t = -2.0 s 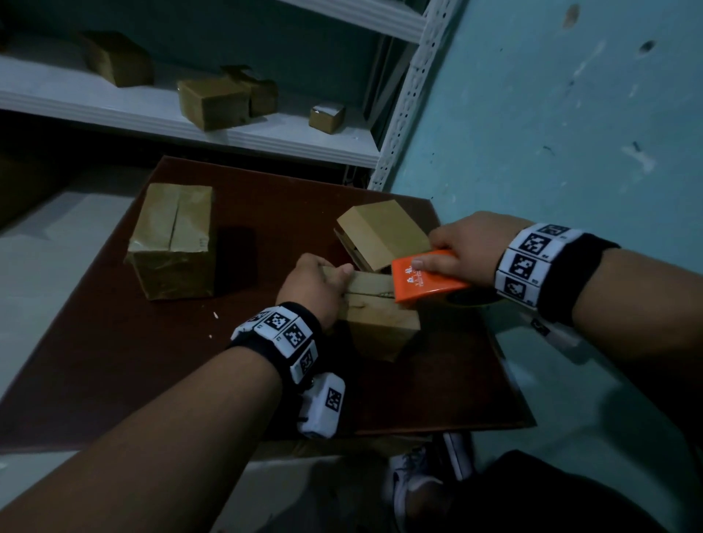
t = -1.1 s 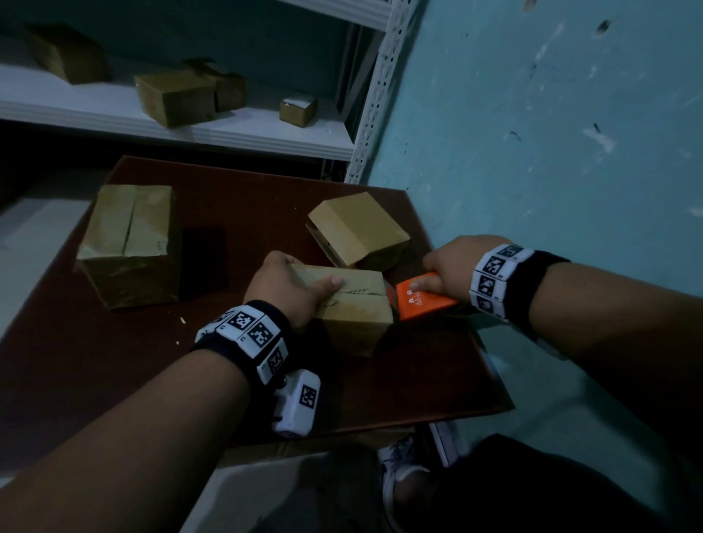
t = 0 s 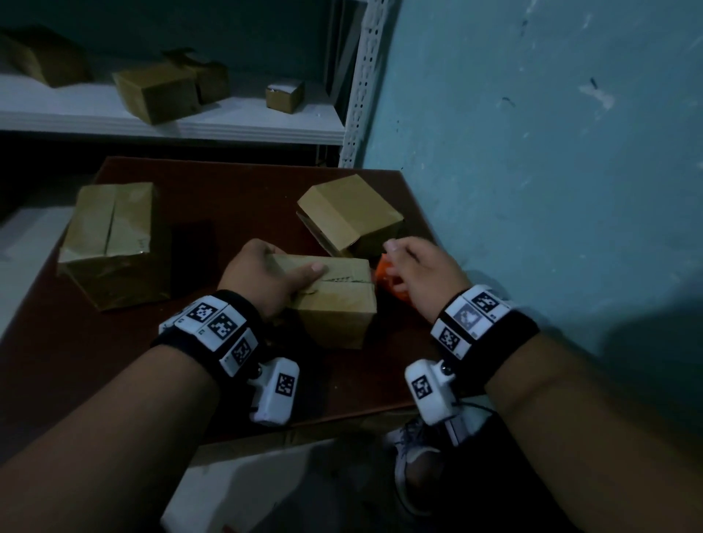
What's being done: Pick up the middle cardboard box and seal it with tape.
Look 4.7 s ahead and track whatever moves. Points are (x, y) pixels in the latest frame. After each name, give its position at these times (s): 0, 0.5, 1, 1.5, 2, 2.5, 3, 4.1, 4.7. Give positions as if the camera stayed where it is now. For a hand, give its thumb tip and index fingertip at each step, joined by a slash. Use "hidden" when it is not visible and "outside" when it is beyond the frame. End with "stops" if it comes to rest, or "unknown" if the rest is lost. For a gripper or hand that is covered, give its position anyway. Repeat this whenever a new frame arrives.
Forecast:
small cardboard box with torn top: (330, 295) (318, 292) (327, 290) (327, 292) (317, 288) (318, 295) (328, 295) (336, 279) (343, 276)
orange tape dispenser: (393, 279) (393, 279) (393, 279) (393, 279) (393, 279) (393, 279) (393, 279) (414, 280) (387, 249)
left hand: (321, 260)/(285, 255) (307, 260)/(274, 257) (310, 260)/(276, 256) (308, 260)/(276, 257) (296, 256)/(278, 242) (250, 239)/(249, 234) (290, 266)/(253, 254) (286, 247)/(275, 220) (317, 235)/(294, 201)
right hand: (389, 240)/(383, 253) (378, 249)/(358, 272) (356, 264)/(346, 285) (370, 248)/(363, 256) (334, 258)/(349, 240) (342, 262)/(339, 248) (354, 271)/(364, 266) (397, 290)/(422, 266) (396, 266)/(392, 226)

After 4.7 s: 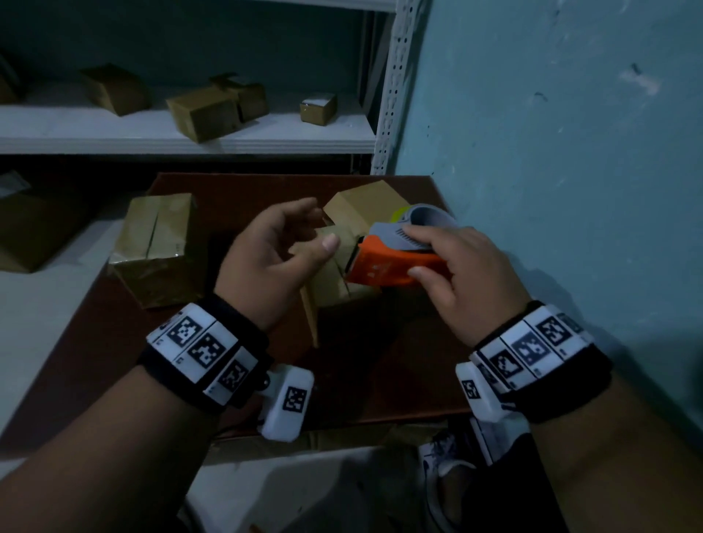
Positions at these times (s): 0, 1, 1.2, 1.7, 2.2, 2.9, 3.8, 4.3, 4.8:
small cardboard box with torn top: (333, 281) (333, 281) (333, 281) (333, 281) (344, 275) (358, 260) (354, 264) (353, 265) (343, 270)
orange tape dispenser: (404, 252) (396, 282) (416, 284) (430, 302) (420, 294) (419, 289) (471, 268) (432, 292) (424, 306)
left hand: (329, 237)/(311, 205) (327, 273)/(317, 282) (297, 279)/(289, 288) (309, 303)/(299, 311) (339, 296)/(300, 256) (365, 303)/(345, 260) (368, 303)/(346, 263) (350, 272)/(349, 265) (361, 318)/(344, 263)
right hand: (413, 269)/(409, 229) (383, 285)/(389, 247) (403, 290)/(406, 249) (416, 306)/(420, 268) (401, 302)/(414, 268) (405, 297)/(412, 265) (445, 257)/(481, 259) (410, 290)/(436, 279) (403, 298)/(428, 283)

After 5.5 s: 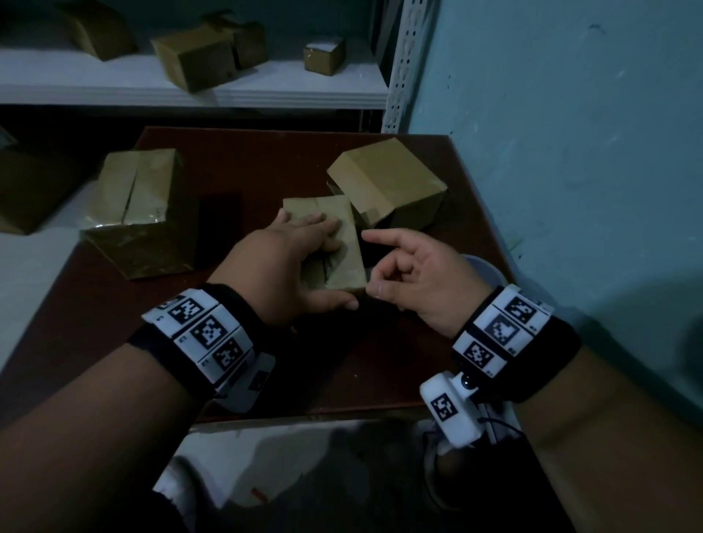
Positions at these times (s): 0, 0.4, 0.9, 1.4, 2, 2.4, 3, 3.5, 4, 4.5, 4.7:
small cardboard box with torn top: (327, 253) (328, 254) (328, 254) (333, 257) (328, 258) (328, 256) (331, 255) (313, 270) (299, 263) (308, 251) (313, 246)
left hand: (353, 306)/(339, 237) (354, 308)/(339, 237) (356, 308)/(338, 236) (361, 318)/(339, 237) (339, 314)/(288, 196) (349, 325)/(278, 212) (332, 286)/(298, 215) (309, 280)/(293, 219) (278, 284)/(312, 229) (321, 301)/(326, 245) (304, 292)/(328, 239)
right hand: (369, 288)/(367, 234) (373, 295)/(372, 222) (391, 226)/(393, 206) (385, 195)/(359, 203) (340, 226)/(356, 204) (325, 259)/(355, 212) (330, 246)/(359, 205) (349, 246)/(366, 210) (347, 271)/(360, 237) (397, 240)/(385, 226) (427, 224)/(417, 219)

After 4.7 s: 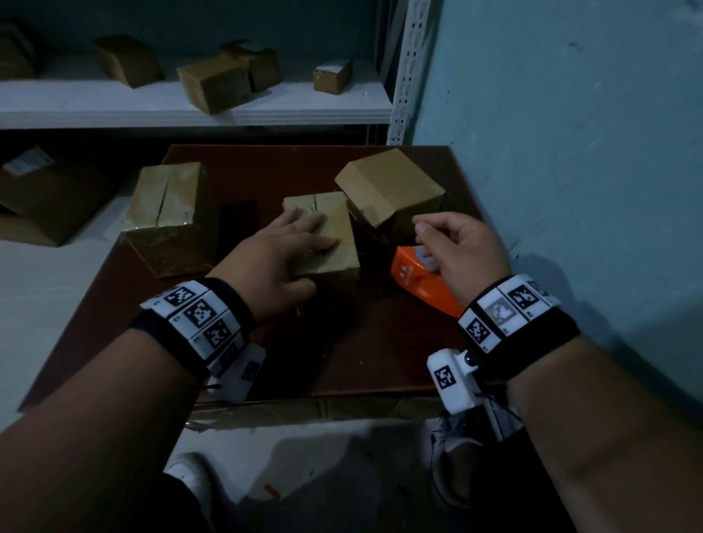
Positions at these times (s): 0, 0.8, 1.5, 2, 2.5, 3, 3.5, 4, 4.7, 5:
small cardboard box with torn top: (322, 244) (321, 244) (313, 241) (313, 241) (313, 241) (313, 241) (315, 239) (328, 230) stops
orange tape dispenser: (433, 281) (436, 275) (393, 256) (385, 274) (406, 265) (405, 272) (401, 268) (411, 266) (437, 256) (431, 259)
left hand: (314, 285)/(336, 237) (320, 263)/(323, 214) (342, 249)/(348, 230) (332, 266)/(340, 249) (275, 254)/(273, 252) (291, 268)/(273, 267) (297, 251)/(260, 234) (361, 269)/(345, 220) stops
right hand: (423, 222)/(415, 218) (426, 282)/(439, 240) (406, 281)/(395, 219) (394, 288)/(382, 232) (404, 277)/(402, 228) (397, 280)/(404, 236) (395, 279)/(400, 236) (403, 276)/(406, 237) (420, 264)/(425, 227) (412, 260)/(423, 226)

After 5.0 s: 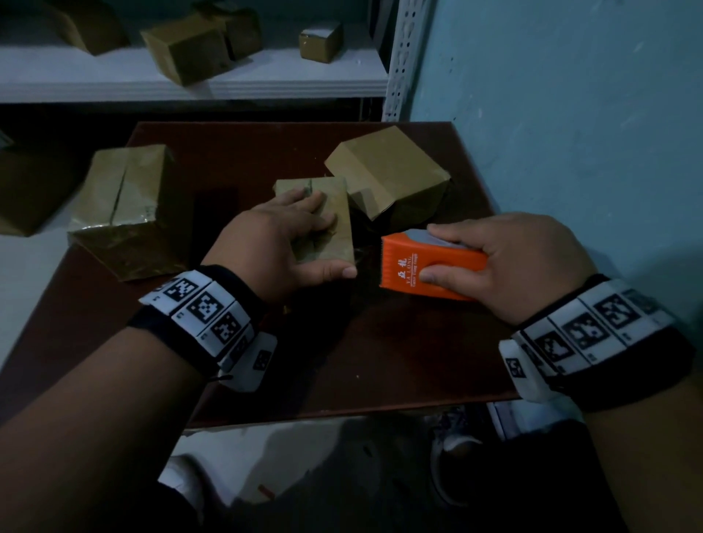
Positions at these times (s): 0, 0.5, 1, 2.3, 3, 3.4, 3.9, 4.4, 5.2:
small cardboard box with torn top: (316, 233) (321, 237) (320, 239) (320, 251) (326, 251) stops
orange tape dispenser: (440, 265) (472, 238) (437, 273) (452, 280) stops
left hand: (356, 272)/(335, 217) (360, 279)/(339, 223) (336, 239)/(337, 228) (328, 252)/(297, 185) (331, 317)/(271, 194) (338, 320)/(273, 193) (342, 322)/(278, 192) (330, 326)/(283, 196) (327, 300)/(283, 194)
right hand: (417, 265)/(428, 221) (451, 229)/(479, 218) (413, 280)/(439, 250) (353, 228)/(355, 196) (348, 225)/(349, 211) (346, 235)/(341, 235) (366, 226)/(360, 208) (333, 283)/(366, 215) (333, 327)/(366, 210)

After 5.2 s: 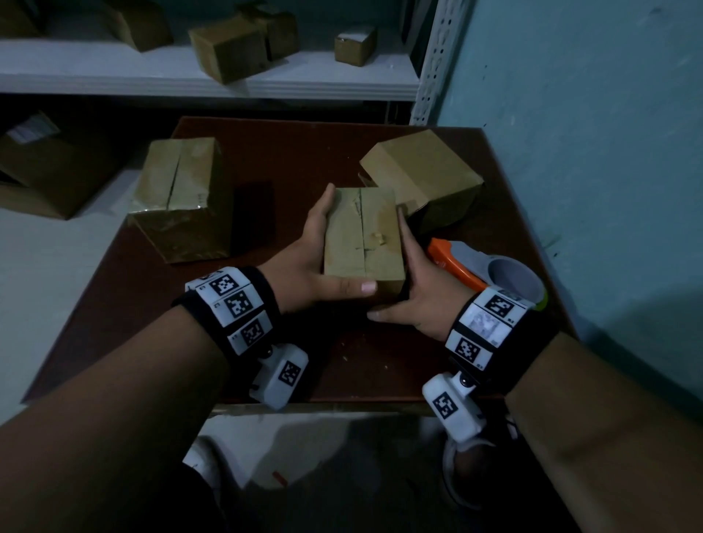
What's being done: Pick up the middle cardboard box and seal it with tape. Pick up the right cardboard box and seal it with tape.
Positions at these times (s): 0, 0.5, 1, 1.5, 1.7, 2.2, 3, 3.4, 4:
small cardboard box with torn top: (364, 242) (364, 242) (349, 233) (320, 213) (296, 203) (249, 183) (236, 185) stops
left hand: (362, 291)/(324, 188) (363, 307)/(324, 189) (345, 273)/(295, 194) (300, 248)/(296, 215) (292, 249)/(281, 214) (253, 234)/(228, 182) (305, 231)/(292, 181) (355, 214)/(337, 177) (399, 191)/(398, 178)
right hand: (365, 317)/(402, 208) (389, 248)/(400, 210) (360, 231)/(380, 207) (342, 232)/(354, 214) (322, 218)/(328, 207) (253, 216)/(273, 189) (320, 196)/(329, 172) (490, 164)/(491, 152) (508, 120)/(479, 153)

